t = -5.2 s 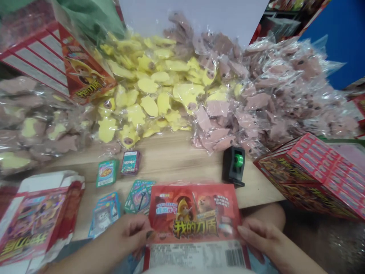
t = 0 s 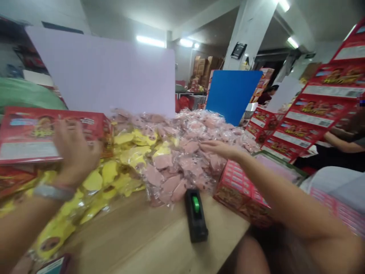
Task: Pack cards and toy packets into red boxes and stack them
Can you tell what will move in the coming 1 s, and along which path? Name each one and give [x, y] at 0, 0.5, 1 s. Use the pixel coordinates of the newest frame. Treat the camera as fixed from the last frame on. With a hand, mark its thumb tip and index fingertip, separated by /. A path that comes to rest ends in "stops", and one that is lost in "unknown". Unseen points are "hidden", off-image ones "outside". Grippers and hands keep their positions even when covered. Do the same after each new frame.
red printed display box: [54, 137] [75, 137] [75, 137]
red box filled with pink packs: [242, 192] [251, 204] outside
left hand: [111, 144]/[93, 128] [261, 205]/[258, 198] outside
right hand: [197, 150]/[197, 147] [261, 189]/[272, 188] unknown

